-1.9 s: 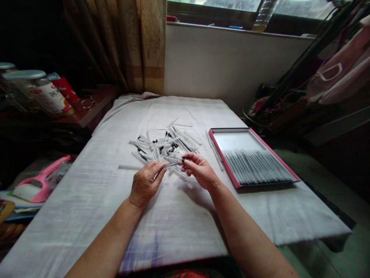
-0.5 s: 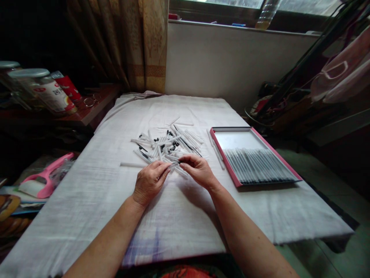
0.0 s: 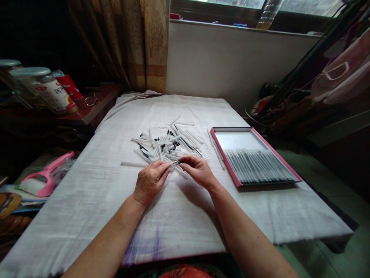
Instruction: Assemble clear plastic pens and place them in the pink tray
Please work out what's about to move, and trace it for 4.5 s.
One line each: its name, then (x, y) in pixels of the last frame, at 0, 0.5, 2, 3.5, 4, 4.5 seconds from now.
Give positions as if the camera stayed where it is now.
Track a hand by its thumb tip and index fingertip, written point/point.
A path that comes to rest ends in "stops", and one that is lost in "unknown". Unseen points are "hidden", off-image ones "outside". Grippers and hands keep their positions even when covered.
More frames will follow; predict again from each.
clear plastic pen: (173, 164) (173, 164) (173, 165) (170, 158) (160, 160) (153, 163)
left hand: (170, 170)/(172, 164) (171, 171)/(173, 166) (170, 170)/(172, 166) (167, 166)/(167, 160) (155, 154)/(158, 156) (157, 156)/(158, 156)
right hand: (178, 166)/(178, 162) (179, 165)/(179, 169) (180, 167)/(180, 169) (185, 158)/(185, 161) (176, 168)/(174, 167) (175, 167)/(170, 166)

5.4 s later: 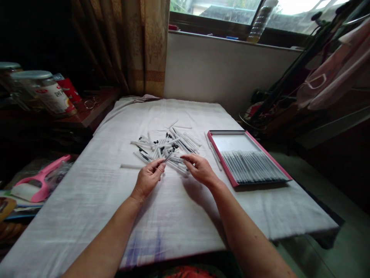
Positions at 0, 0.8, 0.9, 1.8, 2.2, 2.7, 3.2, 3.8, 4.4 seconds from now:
clear plastic pen: (162, 161) (174, 169) (174, 169) (175, 173) (176, 174) (179, 166) (239, 150) (255, 164) hidden
left hand: (166, 165)/(166, 160) (172, 174)/(175, 170) (172, 175)/(175, 171) (172, 177)/(175, 175) (172, 178)/(177, 175) (176, 172)/(179, 170) (172, 173)/(174, 171) stops
right hand: (183, 161)/(179, 160) (187, 166)/(185, 163) (187, 166)/(185, 163) (184, 171)/(181, 169) (183, 173)/(181, 171) (181, 166)/(180, 162) (242, 136)/(238, 134) (246, 155)/(248, 152) (250, 154)/(242, 149)

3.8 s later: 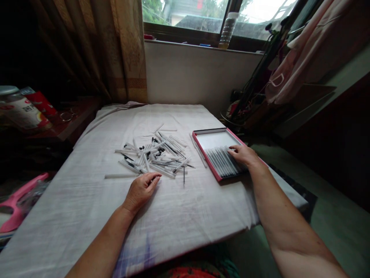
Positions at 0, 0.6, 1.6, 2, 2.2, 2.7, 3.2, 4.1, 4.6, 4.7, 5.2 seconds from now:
clear pen with black tip: hidden hidden hidden hidden hidden (119, 158) (101, 150) (100, 159) stops
clear plastic pen barrel: hidden hidden hidden hidden hidden hidden hidden (146, 160) (146, 162) (147, 164) (150, 169)
black ink refill: (184, 177) (184, 177) (178, 174) (176, 179) (178, 181) (182, 179) (186, 177) (186, 178) (185, 178) (184, 172) (169, 175)
left hand: (158, 178)/(161, 177) (159, 178)/(162, 177) (158, 177)/(162, 175) (157, 174)/(160, 171) (141, 166)/(144, 166) (128, 156)/(129, 159) (102, 151)/(101, 154) (151, 165)/(147, 169) (149, 160)/(149, 163) (148, 161)/(149, 163) (154, 166)/(150, 165)
right hand: (228, 151)/(230, 148) (231, 149)/(224, 146) (183, 164)/(179, 162) (171, 170)/(168, 169) (163, 168)/(160, 165) (153, 170)/(152, 169) (188, 161)/(185, 162) (188, 168)/(184, 169) (187, 177)/(185, 178) (186, 173)/(184, 175) (175, 178)/(172, 181)

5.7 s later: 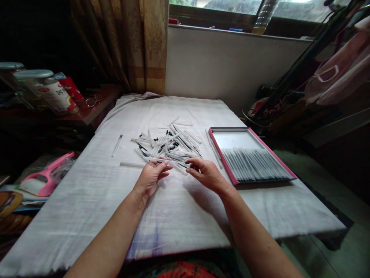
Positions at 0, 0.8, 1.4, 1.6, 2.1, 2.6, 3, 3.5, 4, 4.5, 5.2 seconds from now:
clear plastic pen barrel: (162, 161) (159, 156) (155, 155) (154, 154) (157, 159) (159, 159) stops
left hand: (171, 162)/(166, 161) (159, 156)/(158, 157) (155, 157)/(155, 156) (155, 156)/(155, 156) (165, 157)/(161, 158) (169, 160)/(164, 159) stops
right hand: (188, 171)/(185, 166) (182, 129)/(179, 134) (174, 144)/(173, 144) (175, 142)/(174, 143) (183, 159)/(180, 158) (185, 163)/(182, 160) (180, 165)/(179, 162) (180, 164)/(179, 162) (180, 164)/(179, 163) (182, 160)/(181, 172) (180, 166)/(179, 166)

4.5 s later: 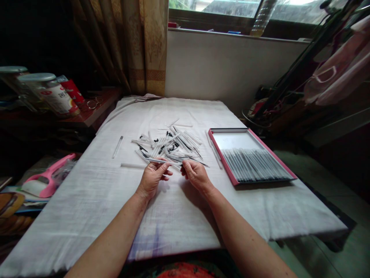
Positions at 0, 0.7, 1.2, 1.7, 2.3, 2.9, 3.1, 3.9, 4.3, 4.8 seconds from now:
clear plastic pen barrel: (161, 161) (160, 160) (160, 160) (160, 160) (160, 161) (160, 159) (149, 162) (162, 157) (163, 160) (177, 165)
black ink refill: hidden hidden hidden hidden hidden hidden hidden hidden (188, 164) (203, 200)
left hand: (172, 163)/(166, 161) (170, 162)/(164, 161) (170, 161)/(165, 161) (170, 161)/(164, 161) (170, 162)/(165, 161) (163, 157)/(162, 158) (151, 153)/(153, 156) (167, 161)/(167, 160) (167, 162)/(167, 157) (174, 171)/(177, 165)
right hand: (182, 160)/(181, 172) (180, 166)/(179, 166) (179, 167)/(179, 167) (180, 167)/(179, 166) (180, 167)/(179, 168) (174, 165)/(176, 178) (180, 163)/(183, 175) (183, 156)/(180, 153) (187, 153)/(183, 152) (192, 158)/(190, 157)

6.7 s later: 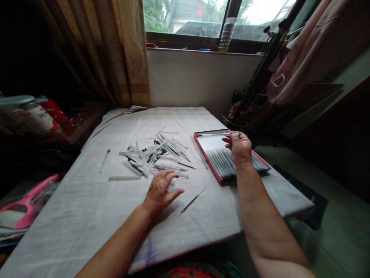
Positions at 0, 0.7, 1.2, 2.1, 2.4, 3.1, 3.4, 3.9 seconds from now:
clear plastic pen barrel: (227, 134) (240, 138) hidden hidden hidden hidden hidden hidden
black ink refill: (192, 202) (192, 186) (165, 163) (184, 160) (194, 158) (189, 149) (187, 151) (181, 154)
clear plastic pen barrel: hidden hidden hidden hidden (164, 153) (158, 163) stops
left hand: (182, 189)/(179, 177) (187, 183)/(188, 185) (159, 168)/(160, 168) (164, 158)/(167, 156) (167, 156)/(167, 156) (158, 164)/(158, 162) (158, 165)/(160, 163) (156, 166)/(159, 160)
right hand: (229, 131)/(230, 134) (237, 140)/(237, 136) (227, 142)/(226, 138) (187, 149)/(187, 153) (190, 150)/(190, 148) (187, 149)/(183, 154) (183, 151)/(182, 158) (182, 161)/(179, 157)

